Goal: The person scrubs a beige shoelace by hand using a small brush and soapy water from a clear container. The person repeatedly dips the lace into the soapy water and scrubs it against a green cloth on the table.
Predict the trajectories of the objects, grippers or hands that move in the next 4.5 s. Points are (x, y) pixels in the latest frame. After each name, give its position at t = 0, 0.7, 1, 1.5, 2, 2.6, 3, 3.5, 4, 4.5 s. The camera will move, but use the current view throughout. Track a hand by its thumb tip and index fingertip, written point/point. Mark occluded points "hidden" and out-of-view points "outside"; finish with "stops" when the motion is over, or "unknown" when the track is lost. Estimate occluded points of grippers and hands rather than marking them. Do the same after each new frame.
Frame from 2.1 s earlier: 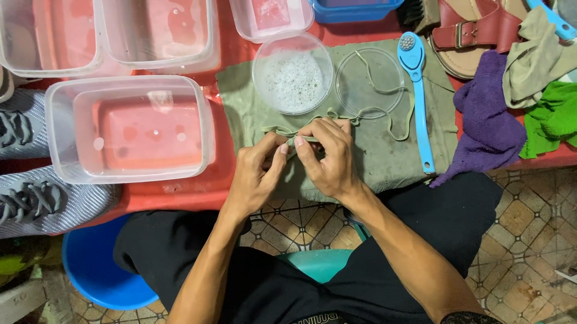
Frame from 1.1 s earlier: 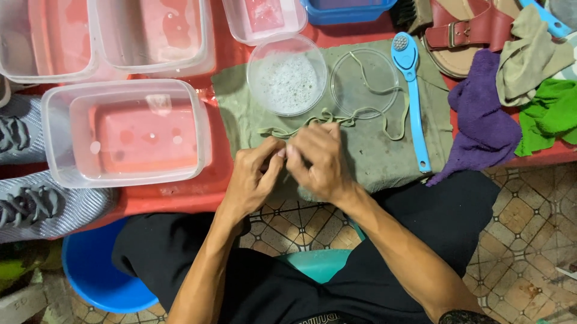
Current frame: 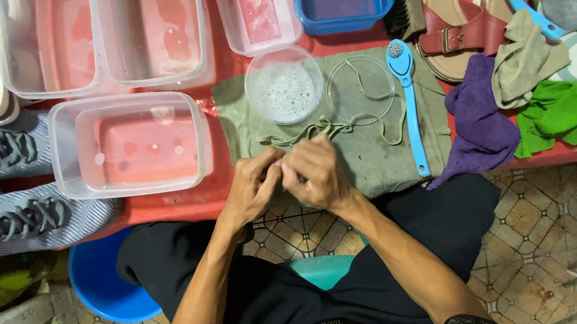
right hand: (285, 169)/(288, 173) (281, 172)/(285, 173) (289, 162)/(291, 168) (287, 157)/(290, 160) (290, 158)/(291, 162) (285, 163)/(289, 167) (288, 151)/(292, 155) (287, 153)/(289, 156) (287, 160)/(290, 164) (289, 162)/(292, 165)

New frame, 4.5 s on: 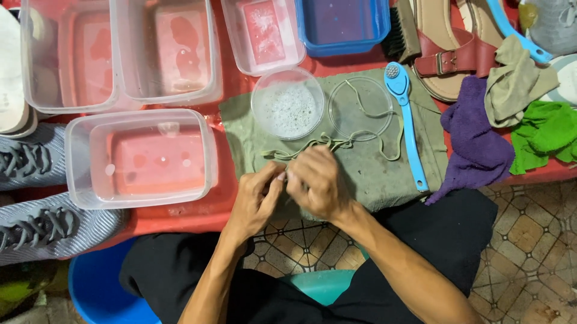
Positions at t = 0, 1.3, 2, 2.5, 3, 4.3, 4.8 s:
beige-green shoelace: (326, 141) (325, 141) (326, 143) (322, 142) (318, 143) (333, 126) (326, 128)
left hand: (282, 176)/(292, 177) (280, 175)/(292, 177) (281, 175)/(292, 176) (279, 172)/(293, 178) (280, 178)/(284, 174) (273, 179)/(276, 179) (273, 179)/(276, 181)
right hand: (290, 176)/(293, 179) (287, 180)/(290, 183) (287, 182)/(291, 187) (299, 164)/(301, 174) (301, 163)/(295, 168) (349, 22)/(348, 22) (350, 16)/(346, 17)

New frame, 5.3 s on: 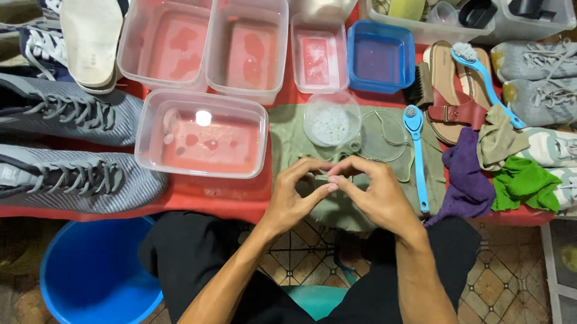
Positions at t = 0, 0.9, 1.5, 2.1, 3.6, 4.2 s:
beige-green shoelace: (341, 155) (357, 153) stops
left hand: (335, 187)/(333, 164) (330, 173)/(337, 182) (321, 172)/(327, 177) stops
right hand: (332, 180)/(328, 176) (345, 167)/(347, 180) (323, 172)/(325, 180) (328, 164)/(328, 176) (320, 174)/(322, 180) (326, 165)/(326, 173)

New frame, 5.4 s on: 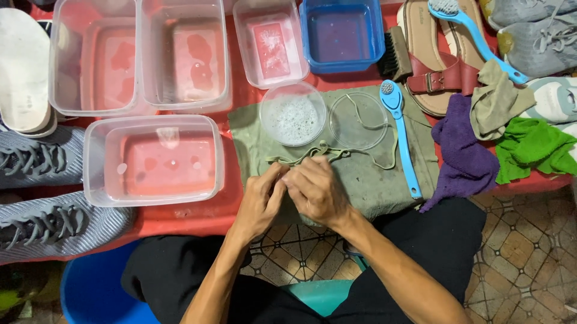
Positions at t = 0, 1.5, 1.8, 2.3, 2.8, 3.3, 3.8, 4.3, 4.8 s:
right hand: (285, 184)/(288, 188) (287, 175)/(292, 181) (290, 167)/(295, 177) (290, 171)/(294, 177) (289, 180)/(290, 183) (284, 185)/(284, 186) (288, 183)/(289, 187) (283, 182)/(287, 186) (300, 156)/(298, 168)

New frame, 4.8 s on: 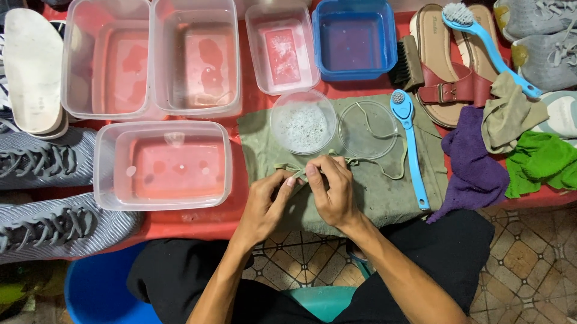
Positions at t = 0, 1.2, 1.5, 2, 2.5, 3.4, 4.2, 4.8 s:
beige-green shoelace: (329, 157) (333, 158) (335, 158) (331, 160) (331, 159) (330, 159) (344, 164) (330, 174)
left hand: (293, 179)/(303, 185) (291, 183)/(298, 192) (289, 184)/(298, 189) (291, 188)/(300, 189) (289, 185)/(297, 192) (290, 186)/(298, 192) (290, 179)/(293, 182) (282, 177)/(286, 184)
right hand: (309, 166)/(306, 177) (298, 174)/(301, 181) (297, 191)/(300, 191) (295, 194)/(295, 194) (298, 190)/(299, 192) (293, 196)/(296, 195) (299, 173)/(302, 178) (402, 177)/(409, 175)

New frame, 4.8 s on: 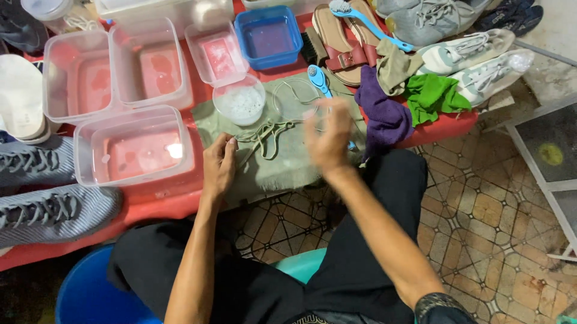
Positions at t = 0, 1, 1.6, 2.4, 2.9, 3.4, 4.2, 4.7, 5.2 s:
beige-green shoelace: (270, 131) (268, 131) (256, 138) (256, 125) (252, 131) (254, 128) (254, 133) (256, 128) (264, 125)
left hand: (232, 140)/(238, 147) (234, 141)/(238, 149) (244, 143)/(248, 151) (246, 134)/(252, 144) (248, 139)/(254, 145) (245, 137)/(253, 144) (248, 139)/(254, 145) (250, 140)/(256, 146) (240, 137)/(247, 141)
right hand: (312, 110)/(315, 105) (382, 147)/(392, 149) (254, 133)/(250, 133) (255, 138)/(260, 145) (252, 133)/(258, 141) (252, 141)/(262, 147) (254, 137)/(263, 143) (254, 136)/(260, 141) (263, 120)/(270, 129)

